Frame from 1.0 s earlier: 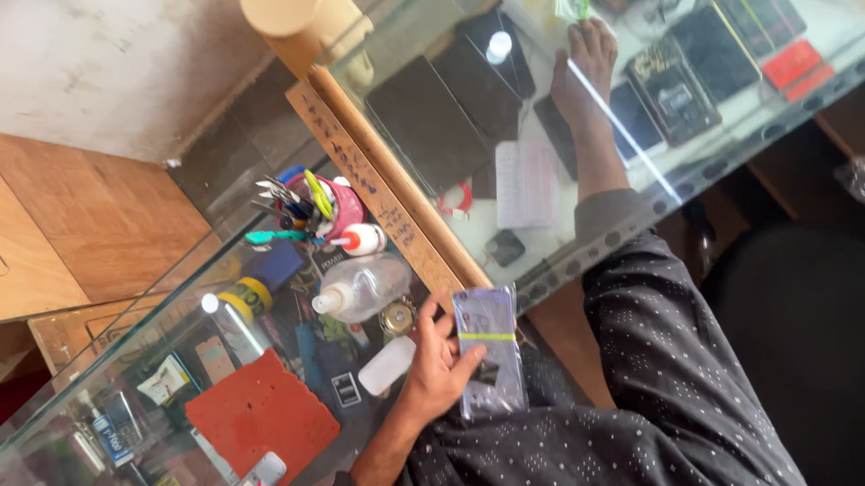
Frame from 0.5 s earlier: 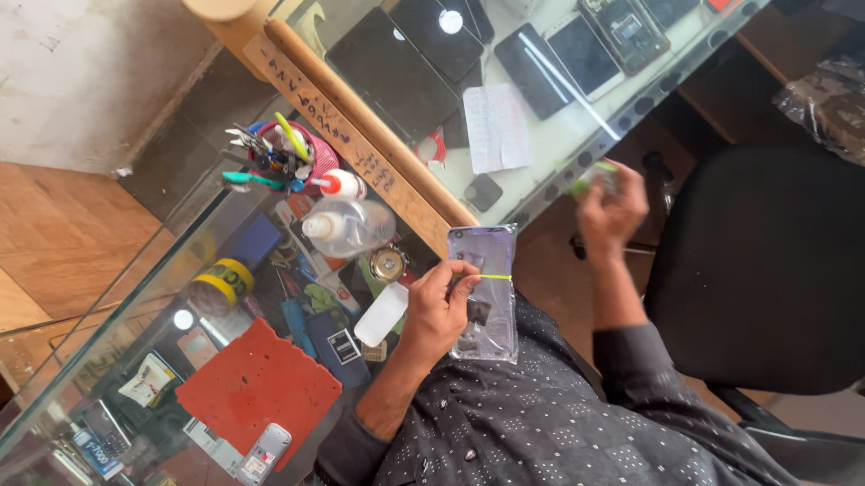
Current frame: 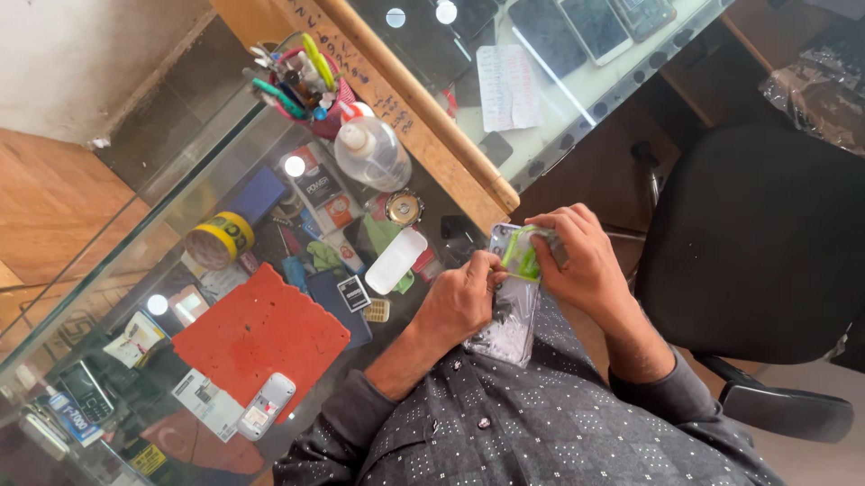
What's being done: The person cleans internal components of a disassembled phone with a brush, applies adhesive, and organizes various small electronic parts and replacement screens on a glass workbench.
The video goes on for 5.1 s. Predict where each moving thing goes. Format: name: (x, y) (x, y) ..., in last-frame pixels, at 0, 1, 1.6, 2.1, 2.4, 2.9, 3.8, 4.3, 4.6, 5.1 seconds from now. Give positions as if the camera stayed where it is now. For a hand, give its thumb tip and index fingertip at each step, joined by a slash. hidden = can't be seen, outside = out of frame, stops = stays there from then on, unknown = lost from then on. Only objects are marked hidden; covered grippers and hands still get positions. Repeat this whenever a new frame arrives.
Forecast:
lavender phone in clear bag with rubber band: (508, 297) (498, 312) (499, 293) (504, 306) (509, 306) (503, 308) (512, 268) (595, 132) (540, 2) outside
small clear packet with green label: (527, 251) (509, 257) (530, 252) (514, 253) (533, 261) (515, 289) (513, 268) (595, 132) (542, 2) outside
left hand: (499, 274)/(492, 266) (494, 278)/(485, 269) (492, 275)/(485, 272) (493, 285)/(493, 273) (495, 292)/(499, 270) (489, 283)/(490, 271) (499, 265)/(477, 223) (494, 287)/(491, 272) (456, 306)/(450, 307) (404, 321)/(404, 323)
right hand: (536, 235)/(533, 219) (568, 269)/(554, 277) (531, 241)/(560, 229) (517, 254)/(523, 217) (527, 260)/(527, 234) (506, 278)/(499, 250) (520, 297)/(519, 259) (595, 166)/(604, 153) (563, 37)/(565, 18) (588, 21)/(590, 21)

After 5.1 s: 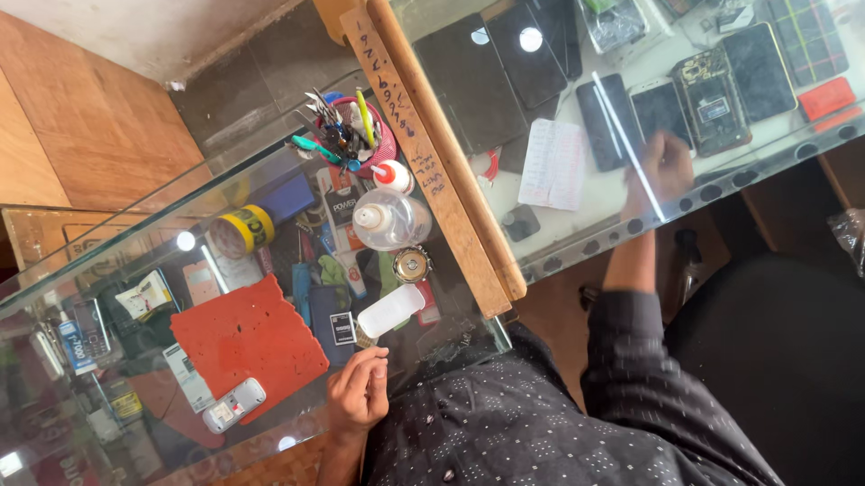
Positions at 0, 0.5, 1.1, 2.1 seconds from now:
left hand: (380, 364)/(380, 365) (307, 369)/(313, 367) (232, 399)/(230, 384) (274, 390)/(243, 351)
right hand: (659, 137)/(662, 137) (730, 181)/(743, 175) (683, 239)/(699, 206) (515, 328)/(529, 298)

